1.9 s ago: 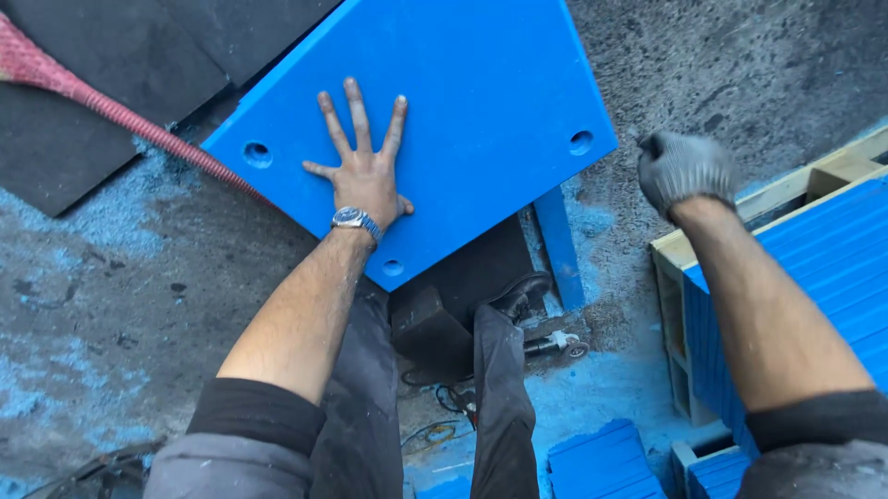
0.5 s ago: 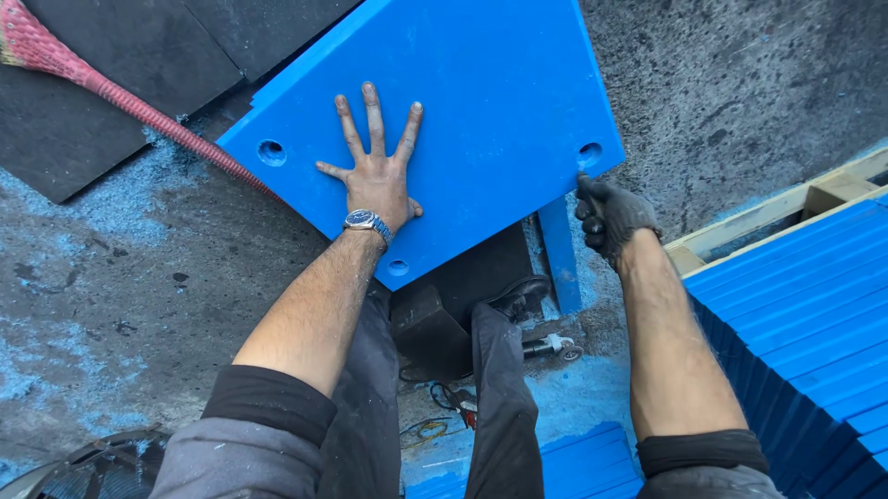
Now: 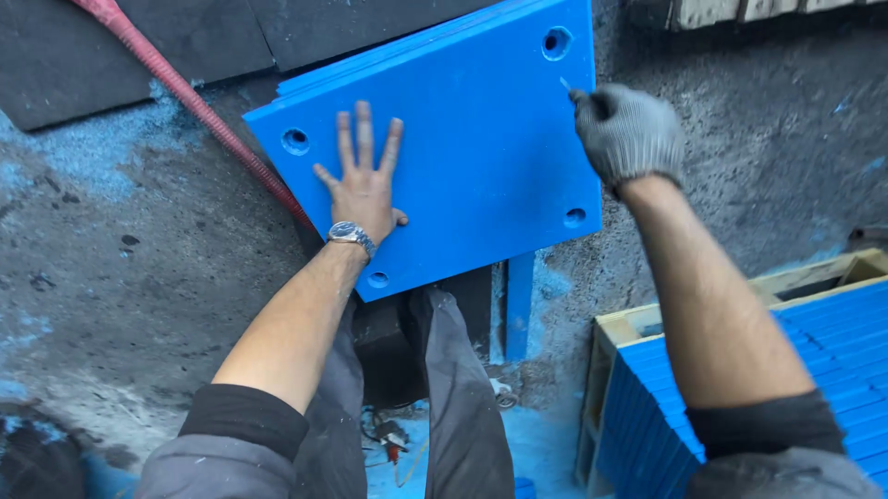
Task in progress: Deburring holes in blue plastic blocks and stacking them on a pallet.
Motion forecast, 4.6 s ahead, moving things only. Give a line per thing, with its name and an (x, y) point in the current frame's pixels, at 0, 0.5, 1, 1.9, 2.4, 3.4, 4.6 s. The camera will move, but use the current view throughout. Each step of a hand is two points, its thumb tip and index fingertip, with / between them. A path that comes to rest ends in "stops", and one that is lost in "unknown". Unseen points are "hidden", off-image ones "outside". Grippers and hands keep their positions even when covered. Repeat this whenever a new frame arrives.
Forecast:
small hand deburring tool: (576, 96) (569, 19) (560, 70) (419, 153) (290, 138) (292, 134) (390, 296)
left hand: (410, 227)/(415, 127) (410, 217)/(384, 117) (413, 213)/(386, 115) (403, 230)/(330, 162) (377, 245)/(300, 196) (379, 244)/(301, 196) (363, 250)/(329, 234)
right hand: (575, 103)/(590, 115) (577, 28)/(591, 19) (558, 63)/(584, 71) (416, 151)/(439, 159) (297, 148)/(297, 132) (285, 141)/(324, 148) (384, 296)/(403, 304)

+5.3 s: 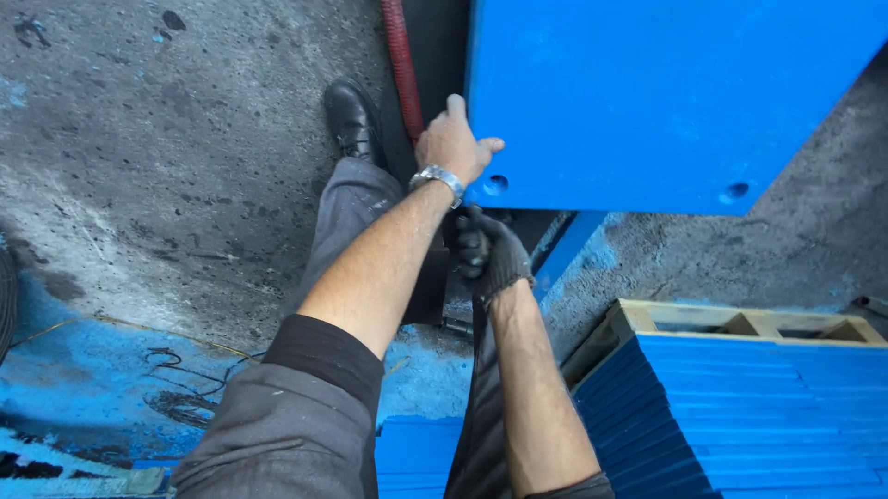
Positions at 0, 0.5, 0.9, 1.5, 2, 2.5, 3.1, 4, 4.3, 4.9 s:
small hand deburring tool: (472, 212) (514, 224) (498, 230) (488, 393) (470, 437) (458, 468) outside outside outside outside
blue plastic plate with four holes: (659, 69) (658, 79) (622, 93) (551, 298) (480, 357) outside outside outside outside outside
left hand: (500, 148)/(464, 117) (499, 8)/outside (455, 16)/outside (470, 206)/(433, 183) (484, 243)/(479, 215) outside outside outside outside outside
right hand: (501, 217)/(492, 224) (491, 221)/(485, 225) (482, 212)/(481, 222) (479, 405)/(475, 398) unknown

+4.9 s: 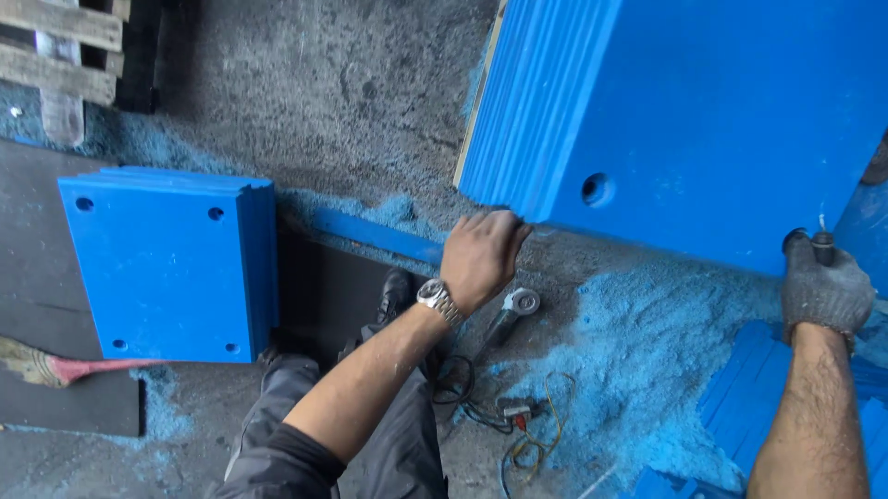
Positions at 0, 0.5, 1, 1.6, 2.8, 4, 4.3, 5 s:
small hand deburring tool: (823, 243) (521, 295) (298, 333) (159, 344) (131, 344) (230, 243) (202, 211) (215, 198)
left hand: (531, 236)/(511, 224) (417, 303)/(414, 300) (225, 341)/(231, 339) (192, 360)/(170, 351) (199, 349)/(181, 326) (188, 355)/(164, 331) (198, 312)/(149, 281) (199, 289)/(137, 255)
right hand: (797, 250)/(810, 265) (606, 211)/(619, 226) (298, 349)/(301, 346) (158, 350)/(160, 334) (127, 349)/(137, 338) (224, 250)/(238, 237) (200, 216)/(206, 207) (215, 206)/(221, 198)

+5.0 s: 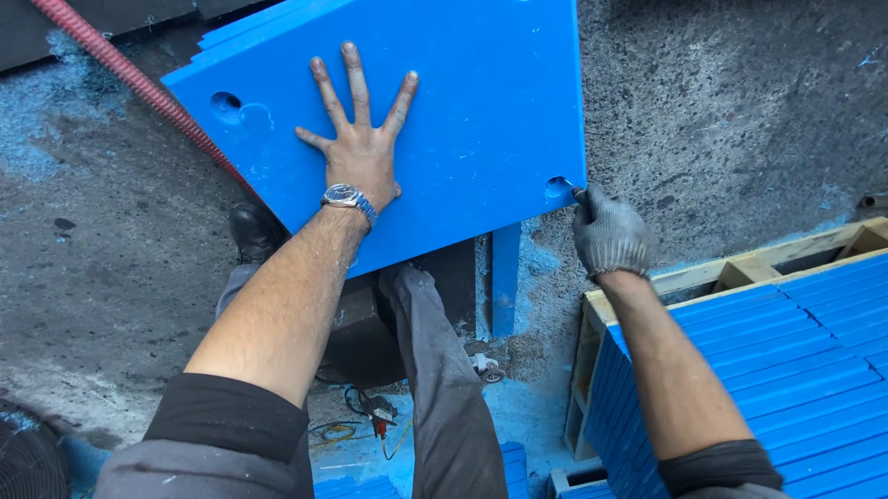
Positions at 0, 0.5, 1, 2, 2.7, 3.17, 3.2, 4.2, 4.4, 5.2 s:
small hand deburring tool: (580, 195) (558, 188) (577, 136) (537, 13) (541, 77) (364, 279) (362, 277) (369, 262) (350, 272) (383, 269)
blue plastic plate with four holes: (402, 118) (402, 118) (402, 118) (402, 118) (402, 118) (402, 118) (402, 118) (402, 118) (402, 118) (413, 132)
left hand: (397, 184)/(416, 77) (377, 157)/(419, 77) (383, 160)/(423, 81) (362, 145)/(424, 77) (363, 146)/(423, 77) (294, 253)/(315, 197) (298, 264)/(316, 199) (277, 227)/(314, 190) (267, 232)/(303, 193) (173, 40)/(164, 42)
right hand: (574, 206)/(578, 197) (553, 193)/(558, 198) (578, 138)/(581, 153) (534, 5)/(562, 30) (525, 87)/(545, 102) (360, 288)/(371, 279) (358, 289)/(367, 281) (353, 263)/(372, 267) (362, 279)/(366, 290) (357, 257)/(365, 273)

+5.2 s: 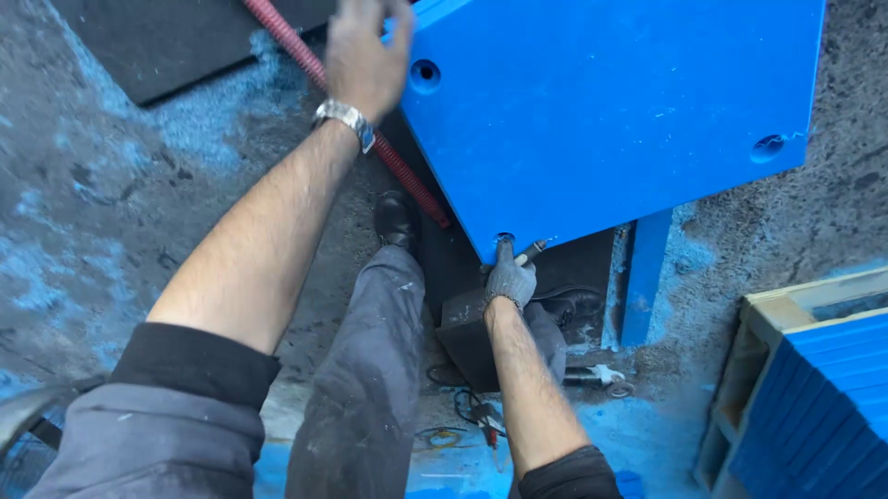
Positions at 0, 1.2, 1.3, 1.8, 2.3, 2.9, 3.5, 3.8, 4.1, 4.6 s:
small hand deburring tool: (534, 251) outside outside outside outside outside outside outside stops
blue plastic plate with four holes: (597, 90) (699, 464) outside outside outside outside outside outside outside outside
left hand: (382, 9)/(369, 15) (834, 481)/(795, 439) outside outside outside outside outside outside outside outside
right hand: (509, 238)/(512, 256) outside/(575, 497) outside outside outside outside outside outside stops

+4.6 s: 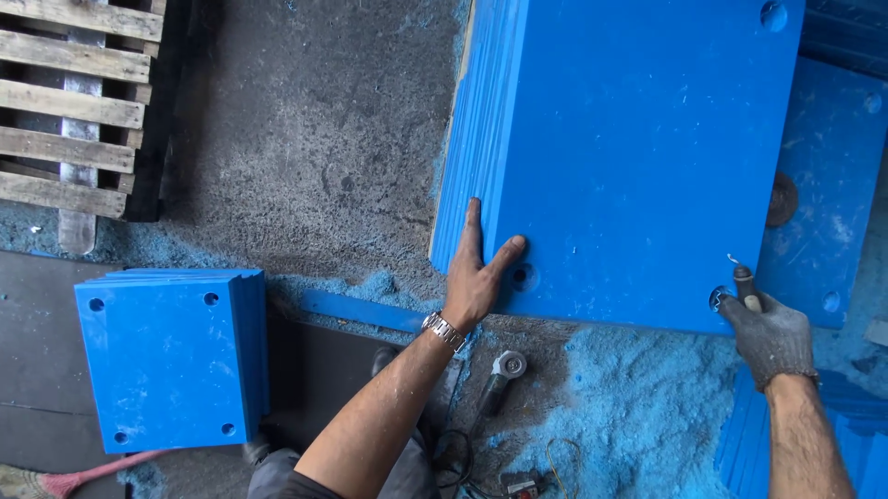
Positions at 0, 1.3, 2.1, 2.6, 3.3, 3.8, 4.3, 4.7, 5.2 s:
small hand deburring tool: (745, 284) (755, 286) (667, 334) (448, 370) (219, 302) (213, 281) (227, 280) (238, 280) hidden
blue plastic plate with four holes: (645, 155) (674, 155) (642, 176) (642, 176) hidden hidden hidden hidden hidden
left hand: (521, 238)/(469, 197) (511, 297)/(466, 224) (371, 420)/(360, 413) unknown
right hand: (719, 296)/(733, 301) (725, 279)/(749, 283) (646, 321)/(649, 323) (437, 368)/(445, 369) (216, 307)/(225, 297) (215, 285)/(225, 274) (223, 293)/(232, 283) (234, 282)/(242, 268) (206, 284)/(213, 277)

